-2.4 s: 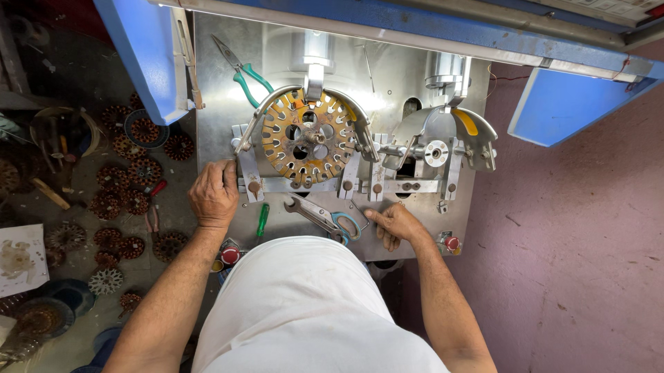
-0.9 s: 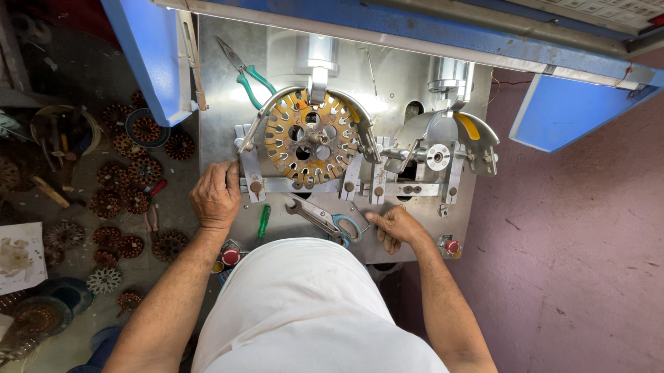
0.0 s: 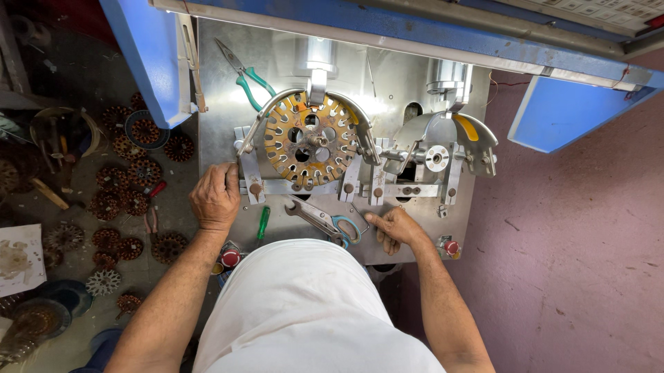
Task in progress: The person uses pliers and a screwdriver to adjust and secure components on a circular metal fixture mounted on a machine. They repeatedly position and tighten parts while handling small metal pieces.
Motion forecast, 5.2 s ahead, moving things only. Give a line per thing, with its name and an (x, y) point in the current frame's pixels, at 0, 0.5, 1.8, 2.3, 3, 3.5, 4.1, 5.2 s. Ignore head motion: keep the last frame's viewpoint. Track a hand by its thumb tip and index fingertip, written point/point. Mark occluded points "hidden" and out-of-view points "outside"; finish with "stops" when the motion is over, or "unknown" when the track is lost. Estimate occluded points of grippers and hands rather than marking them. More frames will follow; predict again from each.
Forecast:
left hand: (234, 166)/(230, 168) (234, 165)/(230, 167) (251, 152)/(239, 149) (253, 143)/(241, 146) stops
right hand: (367, 215)/(383, 238) (366, 214)/(382, 238) (370, 155)/(373, 149) (372, 138)/(374, 140) (374, 137)/(376, 140) (375, 137)/(378, 135) stops

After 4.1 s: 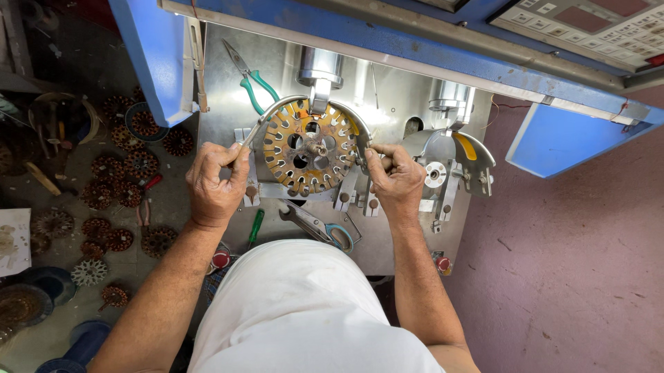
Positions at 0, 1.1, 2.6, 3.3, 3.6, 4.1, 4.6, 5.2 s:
slim flat metal file: (249, 139) (249, 136) (253, 184) (251, 192) (252, 192) (252, 194) (252, 194) (224, 181)
left hand: (248, 150)/(235, 153) (247, 150)/(234, 152) (255, 185)/(244, 175) (255, 197)/(247, 188) (256, 197)/(248, 187) (256, 198)/(247, 188) (257, 199)/(248, 189) (253, 236)/(240, 214)

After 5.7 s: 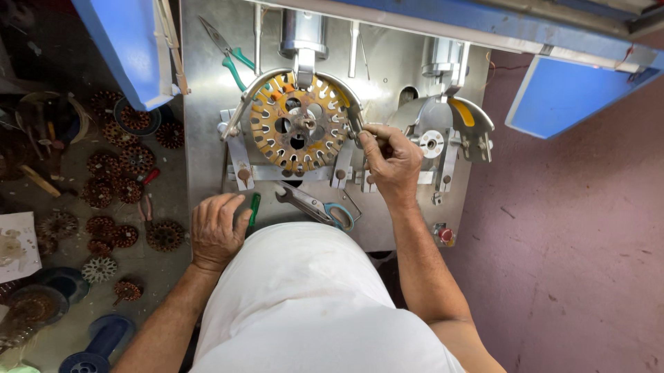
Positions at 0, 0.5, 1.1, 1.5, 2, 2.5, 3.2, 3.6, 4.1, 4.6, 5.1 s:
yellow slotted circular stator core: (299, 122) (299, 164) (288, 125) (291, 130) (293, 122) (290, 118) (290, 121) (292, 121) (294, 121) (294, 132) (295, 128)
thin steel hex key: (353, 203) (345, 212) (338, 214) (327, 173) (328, 156) (331, 158) (328, 161) (327, 163) (324, 166) (345, 189) (347, 197)
left hand: (251, 211)/(240, 196) (289, 183)/(274, 172) (284, 135)/(278, 124) (290, 137)/(277, 128) (276, 128)/(279, 127) (263, 128)/(275, 125) (269, 129)/(276, 124) (268, 128)/(279, 124) (273, 128)/(282, 123) (315, 179)/(252, 126) (321, 173)/(260, 123)
right hand: (363, 136)/(365, 129) (349, 224)/(357, 218) (342, 233)/(344, 222) (325, 178)/(323, 171) (324, 161)/(322, 156) (322, 160)/(320, 154) (328, 160)/(322, 157) (317, 169)/(315, 171) (315, 170)/(328, 171) (357, 196)/(359, 207) (362, 204)/(368, 214)

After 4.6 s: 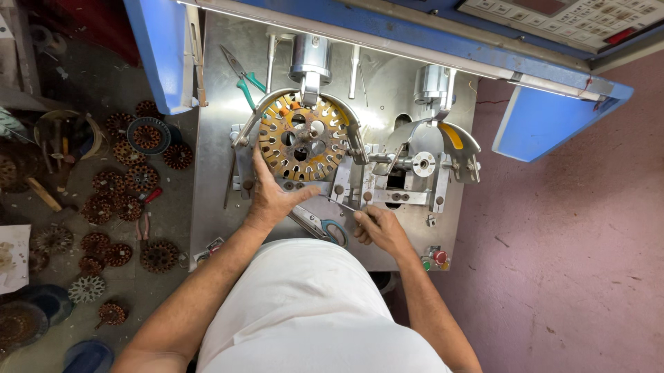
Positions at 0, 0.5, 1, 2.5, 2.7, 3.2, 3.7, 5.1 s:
thin steel hex key: (344, 206) (346, 215) (344, 213) (332, 179) stops
left hand: (317, 193)/(260, 140) (323, 187)/(267, 138) (326, 186)/(270, 138) (297, 162)/(291, 149) (298, 162)/(290, 149) (300, 159)/(292, 148) (304, 159)/(294, 149) (304, 158)/(298, 149)
right hand: (356, 212)/(358, 224) (360, 222)/(366, 232) (356, 219)/(367, 232) (333, 184)/(338, 192) stops

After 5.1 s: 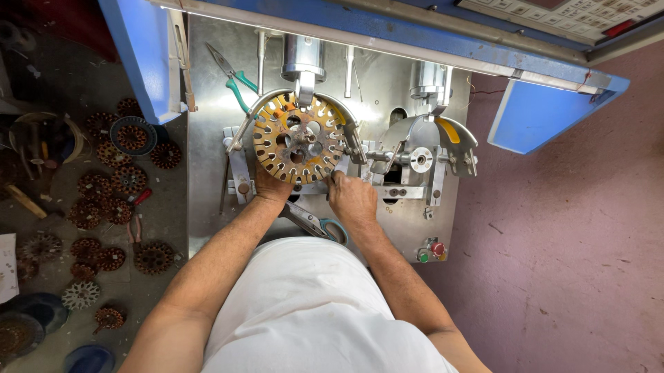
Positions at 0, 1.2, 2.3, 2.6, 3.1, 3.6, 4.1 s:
thin steel hex key: (331, 177) (325, 182) (334, 201) (336, 206) (352, 209) stops
left hand: (300, 155)/(294, 146) (281, 156)/(293, 153) (307, 182)/(307, 175) (249, 242)/(233, 236) (232, 264)/(224, 244) (237, 269)/(232, 233) (246, 254)/(235, 235)
right hand: (326, 179)/(333, 187) (331, 179)/(324, 195) (330, 181)/(321, 200) (348, 211)/(342, 231) (369, 218)/(370, 236) (365, 217)/(372, 236) (367, 223)/(376, 216)

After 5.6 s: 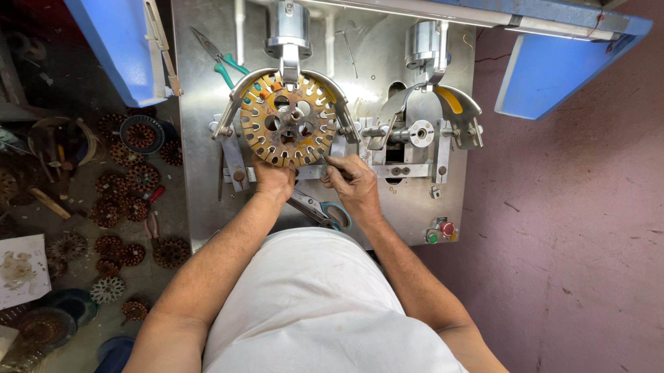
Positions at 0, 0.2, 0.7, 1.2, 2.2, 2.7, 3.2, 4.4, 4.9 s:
yellow slotted circular stator core: (288, 119) (290, 118) (290, 116) (290, 116) (296, 115) (300, 114) (282, 115) (311, 121) (311, 121)
thin steel hex key: (325, 157) (325, 157) (324, 156) (322, 155) (328, 161) (329, 159) (321, 157) (370, 195) (379, 205)
left hand: (284, 144)/(280, 138) (289, 141)/(283, 133) (292, 138)/(285, 130) (293, 139)/(286, 130) (291, 134)/(293, 127) (291, 134)/(293, 127) (277, 135)/(277, 123) (271, 213)/(265, 201) (276, 212)/(267, 212)
right hand: (329, 169)/(325, 160) (329, 168)/(326, 160) (326, 169)/(324, 159) (327, 164)/(326, 153) (338, 166)/(316, 179) (341, 164)/(320, 185) (324, 158)/(320, 169) (386, 203)/(387, 210) (383, 216)/(394, 232)

